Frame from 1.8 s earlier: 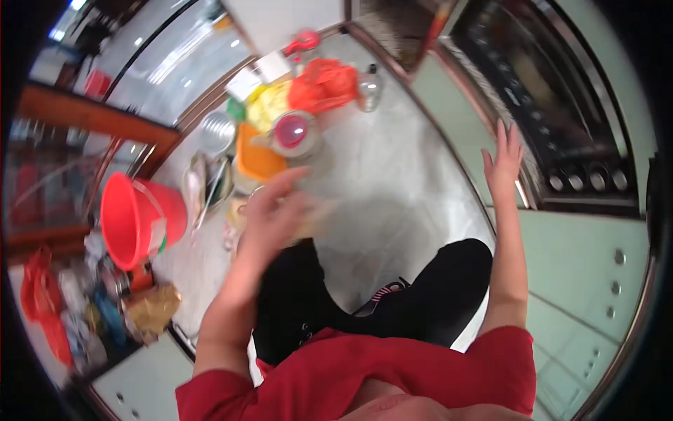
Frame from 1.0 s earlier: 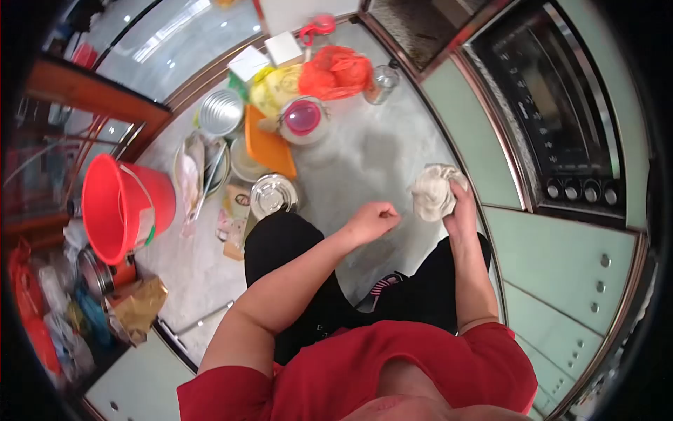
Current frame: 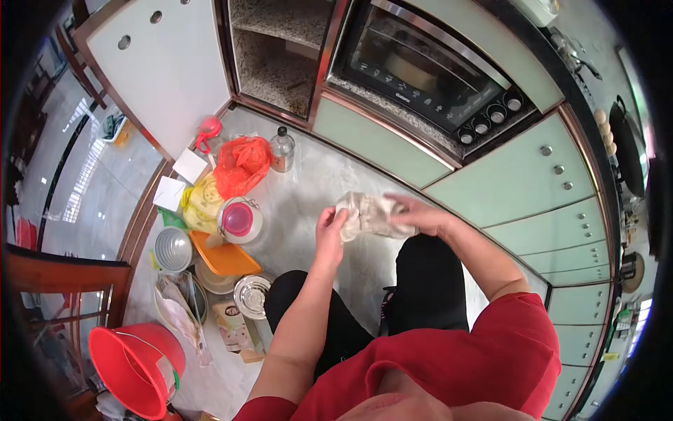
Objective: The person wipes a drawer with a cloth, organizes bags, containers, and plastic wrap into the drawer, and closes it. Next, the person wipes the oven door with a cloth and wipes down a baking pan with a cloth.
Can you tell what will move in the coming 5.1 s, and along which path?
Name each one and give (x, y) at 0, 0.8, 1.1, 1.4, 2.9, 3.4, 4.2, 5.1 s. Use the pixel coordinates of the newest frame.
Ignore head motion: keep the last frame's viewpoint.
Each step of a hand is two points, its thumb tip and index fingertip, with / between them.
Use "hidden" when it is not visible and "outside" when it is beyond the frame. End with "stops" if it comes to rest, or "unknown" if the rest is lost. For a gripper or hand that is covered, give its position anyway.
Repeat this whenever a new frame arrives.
off-white cleaning cloth: (370, 215) (436, 197) (445, 144) (347, 86) (441, 226) stops
black toaster oven with knobs: (434, 76) (434, 76) (434, 76) (434, 76) (435, 85) (426, 84) stops
left hand: (343, 210)/(344, 211) (333, 209)/(333, 206) (324, 213)/(325, 209) (320, 217)/(320, 214) (390, 96)/(380, 103) (387, 92)/(378, 100) unknown
right hand: (387, 216)/(385, 203) (456, 180)/(454, 180) (422, 144)/(423, 138) (332, 97)/(330, 87) (471, 144)/(461, 139) (450, 136)/(448, 133) stops

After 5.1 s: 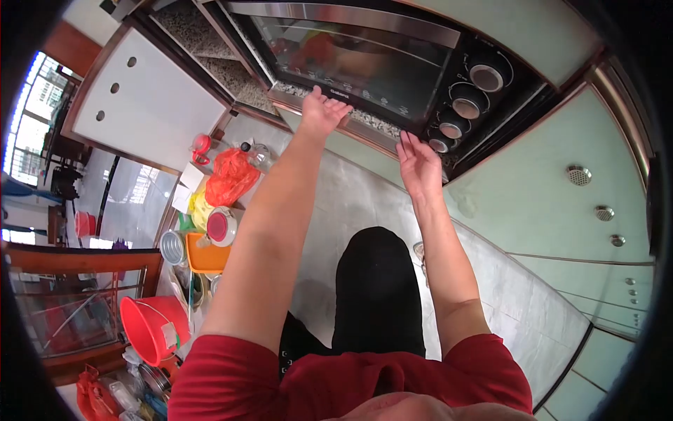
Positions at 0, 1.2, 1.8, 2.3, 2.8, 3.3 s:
glass oven door with silver handle: (352, 60) (352, 60) (352, 60) (317, 81) (311, 90) (289, 136)
black toaster oven with knobs: (375, 68) (352, 76) stops
left hand: (316, 86)/(325, 98) (245, 77)/(246, 75) (241, 40)/(238, 45) (218, 9)/(237, 18) (238, 32)/(240, 37) (214, 97)/(213, 104)
right hand: (416, 142)/(414, 137) (413, 194)/(410, 182) (365, 59)/(343, 13) (351, 56)/(342, 15) (341, 71)/(331, 39) (424, 284)/(440, 255)

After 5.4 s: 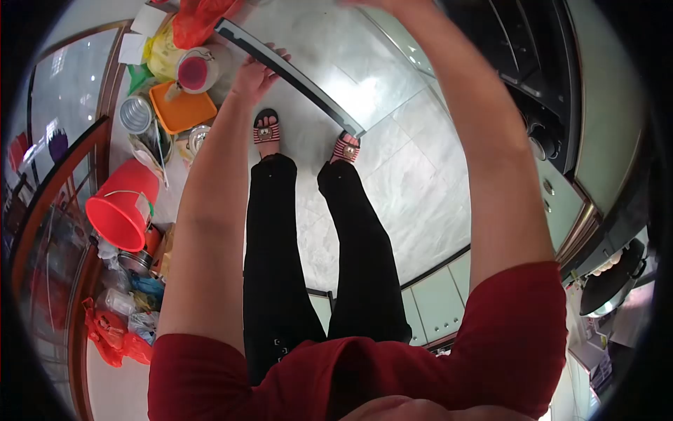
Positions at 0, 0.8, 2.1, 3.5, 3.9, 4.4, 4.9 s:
off-white cleaning cloth: hidden (347, 56) (266, 66) hidden (437, 32) (447, 16) (387, 107)
round gold baking pan: hidden hidden hidden hidden hidden (469, 7) (420, 32)
glass oven door with silver handle: hidden (326, 57) (317, 51) (327, 39) (335, 32) (341, 31) (304, 35)

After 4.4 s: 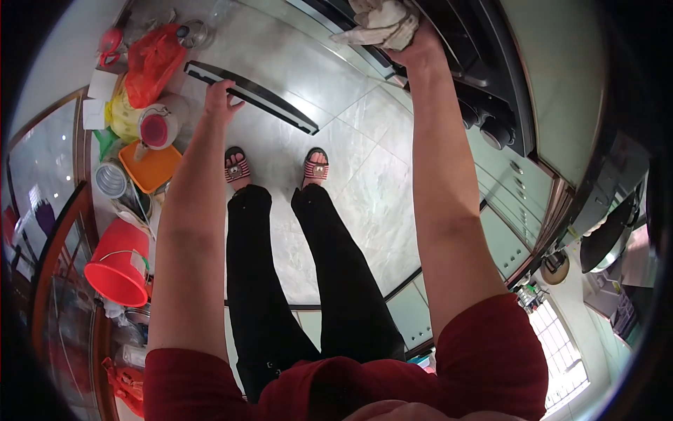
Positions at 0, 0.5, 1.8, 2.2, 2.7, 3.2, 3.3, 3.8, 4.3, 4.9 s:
off-white cleaning cloth: (379, 23) (334, 133) (370, 419) outside outside hidden outside outside outside outside
round gold baking pan: (397, 8) (351, 51) (401, 398) outside outside outside outside outside outside outside
glass oven door with silver handle: (279, 65) (235, 94) stops
left hand: (232, 84)/(229, 80) (234, 113)/(227, 97) outside/(334, 387) outside outside outside outside outside/(245, 417) outside outside
right hand: outside (362, 106)/(348, 109) (377, 416)/(386, 416) outside outside unknown

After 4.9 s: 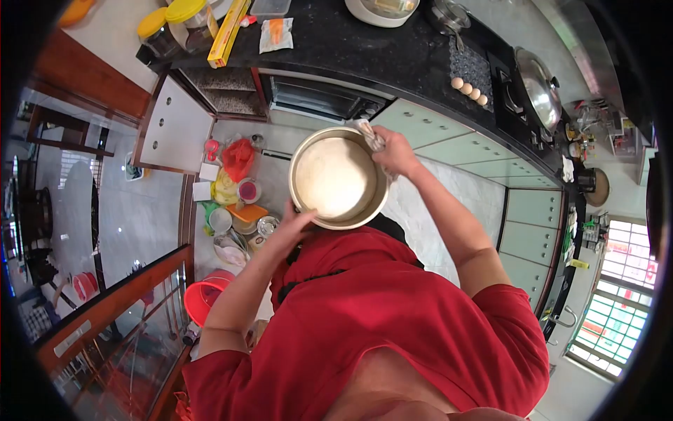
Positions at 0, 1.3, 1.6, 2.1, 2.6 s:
off-white cleaning cloth: (370, 139) (367, 125) (318, 189) (401, 133) (360, 146)
round gold baking pan: (339, 178) (305, 164) (296, 156) (276, 149) (270, 147)
left hand: (314, 209)/(293, 189) (270, 180)/(262, 158) (270, 179)/(255, 156) (248, 179)/(253, 172) (253, 183)/(267, 176)
right hand: (373, 155)/(367, 136) (376, 144)/(367, 119) (325, 195)/(312, 180) (406, 137)/(402, 126) (401, 137)/(384, 134)

